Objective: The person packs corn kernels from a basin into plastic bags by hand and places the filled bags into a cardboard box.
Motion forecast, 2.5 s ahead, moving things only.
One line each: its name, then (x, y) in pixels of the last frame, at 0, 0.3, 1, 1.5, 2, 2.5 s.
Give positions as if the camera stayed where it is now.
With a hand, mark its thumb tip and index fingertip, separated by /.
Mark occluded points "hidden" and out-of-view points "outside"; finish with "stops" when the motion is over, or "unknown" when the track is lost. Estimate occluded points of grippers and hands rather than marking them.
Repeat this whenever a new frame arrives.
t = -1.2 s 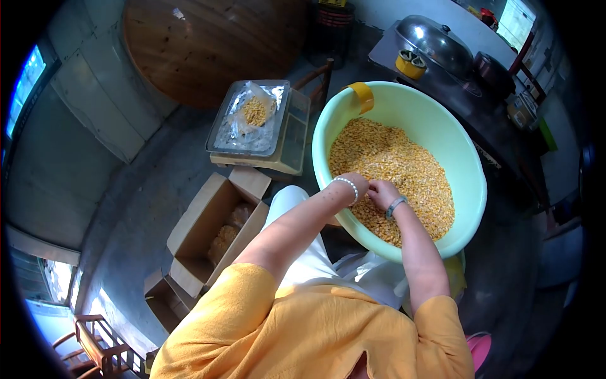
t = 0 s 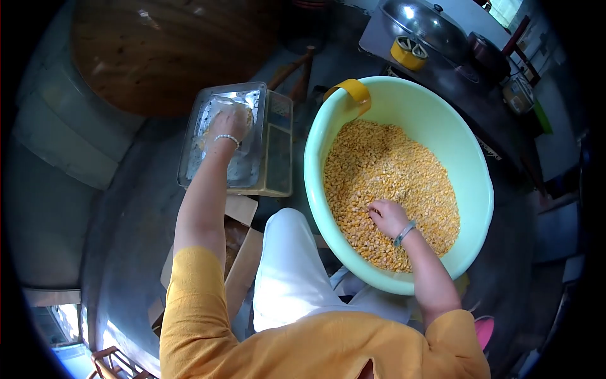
left hand: (241, 117)/(239, 115) (241, 115)/(236, 113) (220, 109)/(227, 110) (285, 154)/(287, 162) (376, 213)/(365, 207) (375, 223)/(361, 220)

